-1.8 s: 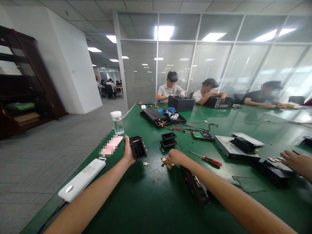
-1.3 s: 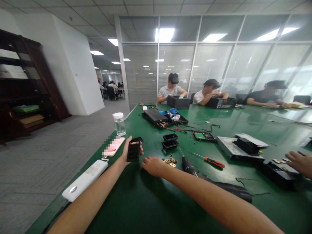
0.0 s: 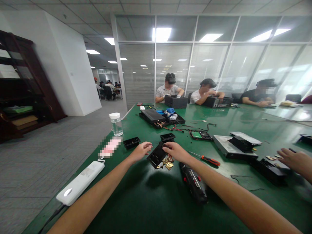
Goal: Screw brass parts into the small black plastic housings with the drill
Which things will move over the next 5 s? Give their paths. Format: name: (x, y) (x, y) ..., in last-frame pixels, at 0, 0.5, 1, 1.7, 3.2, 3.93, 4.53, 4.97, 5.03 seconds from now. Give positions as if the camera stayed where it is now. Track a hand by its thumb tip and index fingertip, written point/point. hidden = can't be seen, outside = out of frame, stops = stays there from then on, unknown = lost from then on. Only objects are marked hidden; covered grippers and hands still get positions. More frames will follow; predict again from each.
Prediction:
black plastic housing: (157, 155) (170, 138) (175, 140) (163, 144) stops
black plastic housing: (131, 143) (131, 143) (131, 143) (135, 140) (132, 144) (132, 149) (135, 152) hidden hidden
black cordless drill: (194, 183) (194, 183) (194, 183) (194, 183) (230, 163) (173, 159) stops
left hand: (153, 147)/(153, 145) (167, 139)/(164, 136) (166, 148)/(166, 142) (137, 144)/(133, 139) (133, 144)/(138, 141) (129, 143)/(134, 143) (131, 144)/(135, 144) unknown
right hand: (164, 149)/(162, 149) (172, 145)/(174, 135) (183, 147)/(181, 137) (174, 153)/(171, 141) (217, 170)/(211, 158) (170, 167)/(165, 168) stops

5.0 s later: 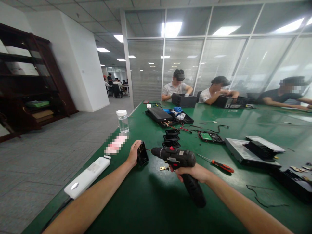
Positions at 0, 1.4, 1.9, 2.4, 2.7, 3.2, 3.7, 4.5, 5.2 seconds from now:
black plastic housing: hidden (141, 156) (142, 156) (141, 156) (141, 156) (141, 156) (142, 155) (147, 156) (142, 149)
black cordless drill: (180, 161) (180, 161) (180, 159) (181, 160) (181, 162) (180, 162) (181, 159) (191, 150) (190, 153)
right hand: (177, 173)/(172, 171) (181, 175)/(176, 173) (182, 173)/(178, 171) (182, 173)/(178, 172) (182, 176)/(178, 174) (181, 176)/(178, 174) (182, 172)/(175, 169) (192, 162)/(184, 160) (190, 166)/(183, 165)

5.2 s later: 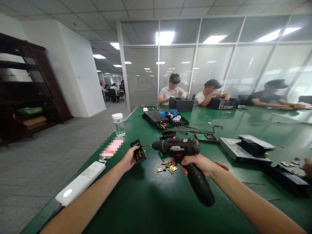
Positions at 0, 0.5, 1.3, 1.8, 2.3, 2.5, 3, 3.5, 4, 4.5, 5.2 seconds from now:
black cordless drill: (184, 151) (177, 158) (176, 162) (175, 162) (175, 163) stops
left hand: (140, 147)/(142, 148) (131, 143)/(140, 146) (129, 145)/(139, 145) (130, 145)/(139, 146) (130, 145)/(139, 146) (131, 145)/(139, 146) (130, 146)/(141, 149) (132, 149)/(138, 148) stops
right hand: (184, 164)/(177, 163) (180, 171)/(172, 170) (176, 176)/(168, 172) (175, 176)/(168, 173) (175, 178)/(168, 175) (174, 178)/(169, 176) (177, 179)/(172, 177) stops

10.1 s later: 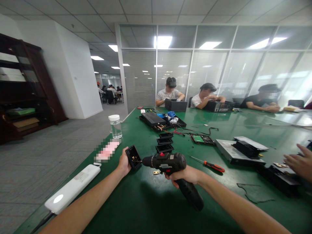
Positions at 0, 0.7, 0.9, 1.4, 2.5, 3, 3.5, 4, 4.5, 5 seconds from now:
right hand: (172, 179)/(170, 179) (172, 179)/(171, 180) (171, 179)/(170, 179) (171, 181)/(168, 177) (172, 179)/(169, 179) (172, 180)/(169, 179) (171, 181)/(169, 179) (172, 179)/(168, 179) (172, 181)/(163, 174) (173, 183)/(167, 180)

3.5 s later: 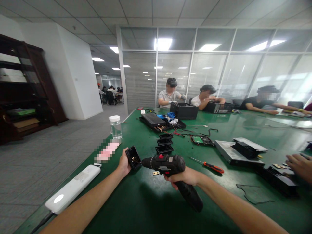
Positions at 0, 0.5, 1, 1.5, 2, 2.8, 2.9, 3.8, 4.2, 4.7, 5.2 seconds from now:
right hand: (171, 182)/(169, 180) (171, 180)/(167, 180) (172, 182)/(162, 175) (172, 184)/(167, 181) stops

